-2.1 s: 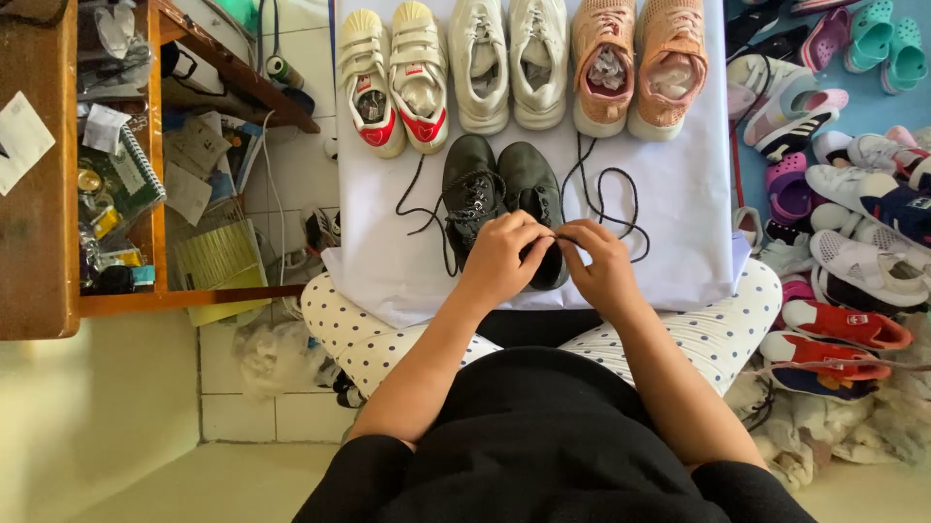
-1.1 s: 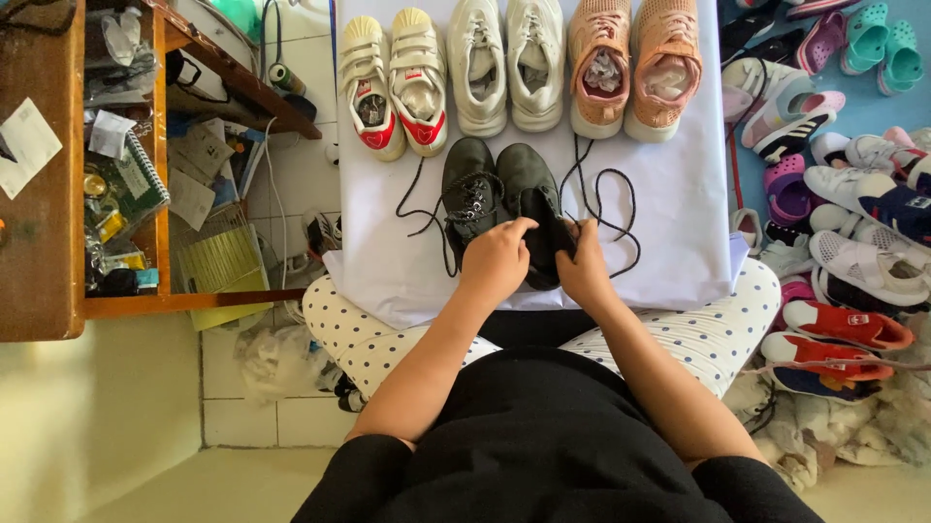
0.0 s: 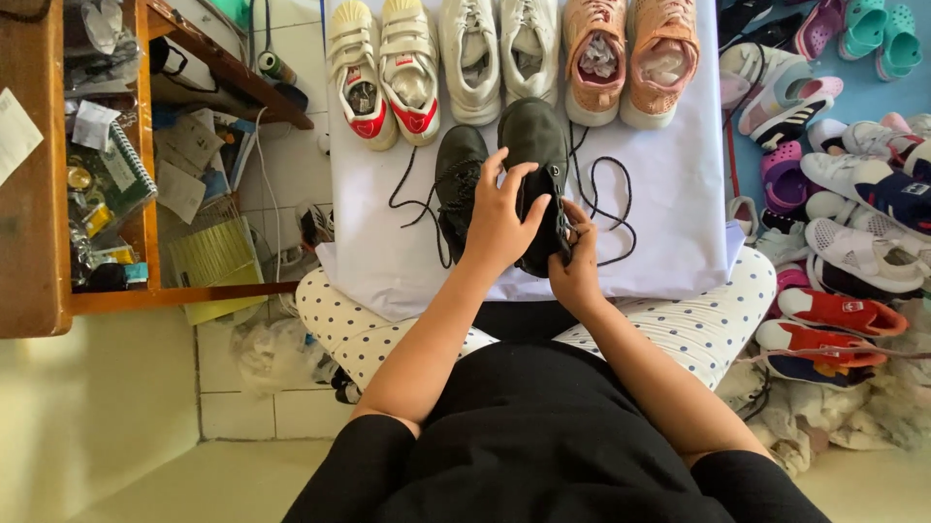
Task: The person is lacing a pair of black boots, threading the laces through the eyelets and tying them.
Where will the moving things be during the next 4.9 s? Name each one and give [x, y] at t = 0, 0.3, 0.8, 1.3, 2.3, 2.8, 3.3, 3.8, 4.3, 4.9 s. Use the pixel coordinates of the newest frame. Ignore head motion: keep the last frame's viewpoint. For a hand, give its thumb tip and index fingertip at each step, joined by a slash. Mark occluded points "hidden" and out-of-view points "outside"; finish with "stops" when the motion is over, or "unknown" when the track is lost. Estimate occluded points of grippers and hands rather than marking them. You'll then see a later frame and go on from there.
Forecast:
black boot: [535, 180] [532, 187] [537, 195] [542, 197] [546, 198] [547, 199] [550, 199] [564, 201] stops
black shoelace: [598, 203] [594, 206] [589, 197] [586, 196] [578, 201] [571, 206] [585, 198] [556, 205] [569, 206] [568, 214]
left hand: [543, 194]/[534, 166] [556, 190]/[537, 158] [553, 201]/[544, 182] [560, 211]/[550, 189] [555, 210]/[559, 193] [548, 208]/[551, 201] [542, 206]/[542, 209] [538, 204]/[540, 205] [535, 214]/[539, 190] [541, 218]/[538, 204]
right hand: [565, 253]/[570, 245] [552, 265]/[559, 259] [597, 211]/[591, 231] [573, 206]/[570, 211] [569, 205]/[569, 211] [564, 207]/[571, 213] [572, 204]/[592, 198] [563, 201]/[568, 202] [577, 205]/[582, 210] [572, 225]/[582, 225]

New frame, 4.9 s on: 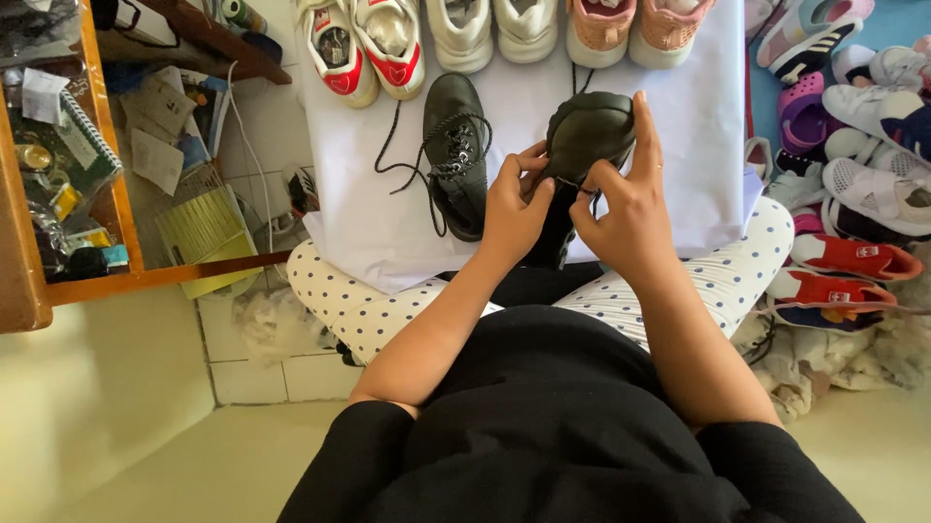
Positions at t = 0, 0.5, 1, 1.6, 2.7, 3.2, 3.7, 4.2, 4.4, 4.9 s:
black boot: [576, 171] [586, 182] [586, 185] [587, 186] [599, 171] [589, 170] [553, 178] [550, 169] [550, 166] [540, 164]
black shoelace: [577, 185] [594, 188] [589, 191] [586, 189] [490, 156] [493, 181] [583, 177] [583, 177] [598, 168] [606, 158]
left hand: [547, 188]/[544, 172] [565, 206]/[563, 192] [569, 210]/[571, 192] [564, 201]/[558, 196] [318, 148]/[333, 127] [353, 152]/[352, 131] [538, 199]/[514, 200] [533, 184]/[510, 174] [532, 185]/[509, 175] [523, 180]/[501, 172]
right hand: [581, 195]/[593, 194] [600, 203]/[615, 203] [602, 203]/[611, 205] [575, 200]/[595, 171] [582, 189]/[663, 109] [566, 188]/[636, 106] [539, 239]/[596, 124] [619, 201]/[623, 168] [632, 184]/[663, 148] [724, 129]/[717, 141]

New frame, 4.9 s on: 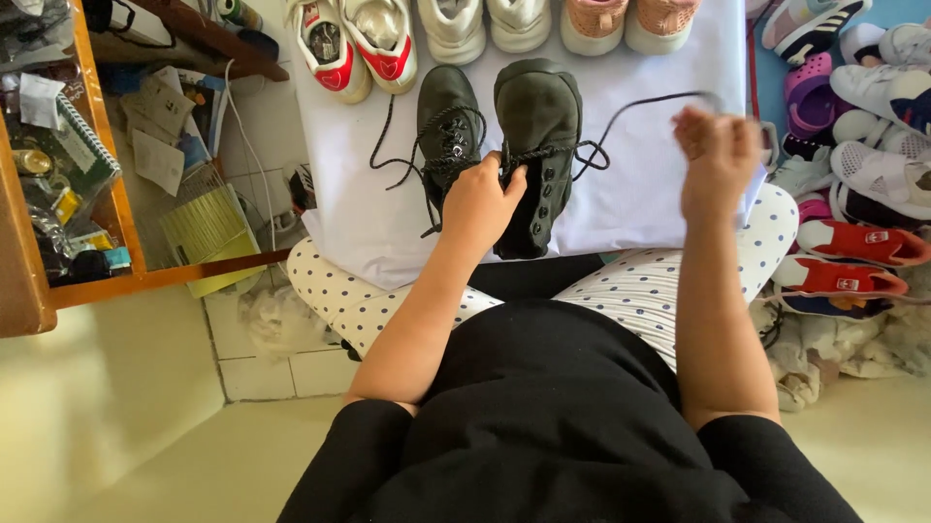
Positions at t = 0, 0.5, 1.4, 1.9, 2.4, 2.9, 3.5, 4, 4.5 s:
black boot: [535, 154] [547, 151] [542, 141] [542, 151] [542, 151] [542, 151] [542, 151] [542, 148] [526, 172]
black shoelace: [596, 145] [609, 154] [589, 134] [596, 117] [546, 97] [557, 115] [518, 126] [520, 128] [519, 156]
left hand: [519, 171]/[497, 163] [532, 168]/[509, 162] [525, 125]/[510, 143] [449, 99]/[456, 93] [224, 77]/[225, 34] [404, 170]/[421, 151] [509, 147]/[517, 142] [515, 165]/[515, 173] [523, 186]/[525, 183]
right hand: [724, 113]/[718, 125] [677, 129]/[688, 117] [585, 151]/[588, 134] [670, 98]/[688, 65] [883, 40]/[903, 6] [662, 126]/[649, 105] [570, 124]/[593, 106] [554, 176]/[577, 123] [553, 238]/[554, 173]

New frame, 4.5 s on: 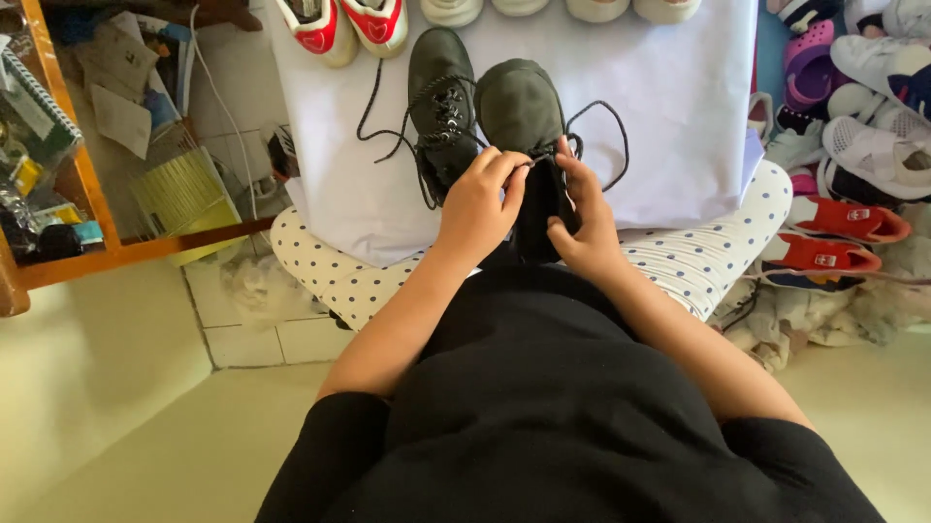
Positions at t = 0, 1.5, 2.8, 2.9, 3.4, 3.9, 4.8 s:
black shoelace: [538, 154] [563, 153] stops
left hand: [525, 171]/[527, 168] [527, 146]/[524, 149] [538, 169]/[535, 170] [538, 167]/[538, 171] [556, 169]/[553, 176] [560, 163]/[553, 170] [559, 174]/[548, 168]
right hand: [553, 225]/[558, 157] [545, 219]/[567, 178] [544, 216]/[571, 173] [543, 215]/[572, 172] [541, 213]/[572, 175] [539, 214]/[572, 176] [539, 211]/[572, 163]

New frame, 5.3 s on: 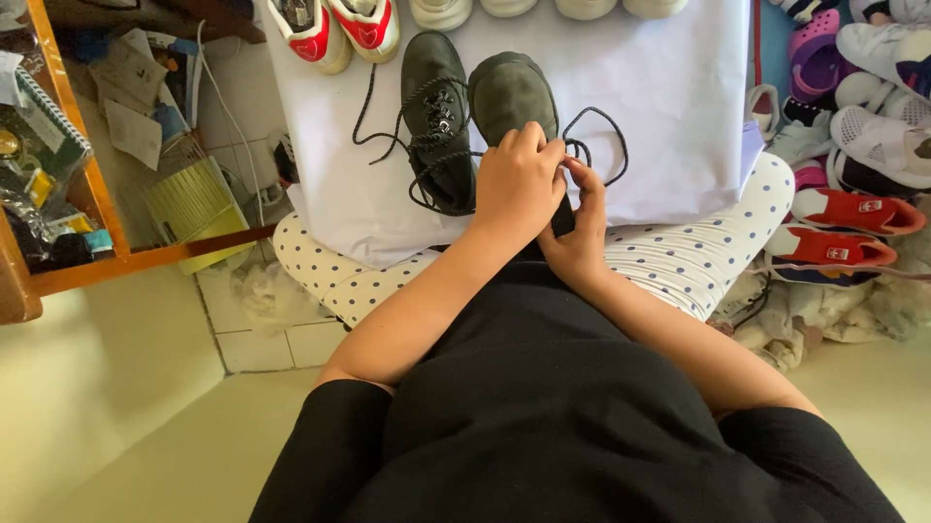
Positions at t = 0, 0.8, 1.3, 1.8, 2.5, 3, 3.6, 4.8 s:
black shoelace: [567, 145] [564, 137] [562, 143] [566, 139] [570, 139] [568, 121] [599, 105] [555, 121]
left hand: [558, 166]/[553, 163] [590, 169]/[608, 171] [556, 175]/[541, 160] [559, 162]/[558, 170] [591, 199]/[600, 189] [566, 182]/[578, 164] [555, 168]/[562, 155] [496, 150]/[466, 127]
right hand: [538, 206]/[570, 161] [567, 161]/[579, 141] [539, 203]/[576, 149] [527, 205]/[580, 146] [569, 179]/[584, 137] [535, 187]/[574, 119] [783, 61]/[788, 34] [570, 203]/[562, 189]

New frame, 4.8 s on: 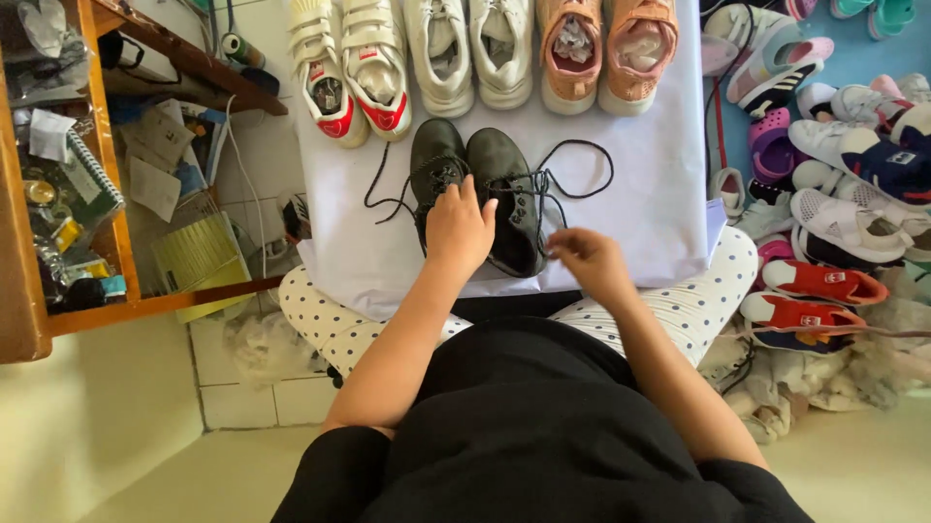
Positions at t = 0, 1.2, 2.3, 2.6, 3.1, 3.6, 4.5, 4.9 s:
black boot: [506, 199] [516, 191] [540, 208] [539, 205] [543, 208] stops
black shoelace: [545, 182] [563, 181] [569, 210] [566, 203] [557, 212] [540, 222] [568, 221] [549, 227]
left hand: [494, 204]/[468, 183] [496, 195]/[487, 205] [536, 233]/[519, 229] stops
right hand: [559, 252]/[551, 239] [629, 210]/[614, 193] [553, 231]/[550, 223] [549, 228]/[544, 217] [579, 210]/[577, 203] [552, 223]/[548, 210] [598, 213]/[601, 216] [551, 237]/[563, 216]

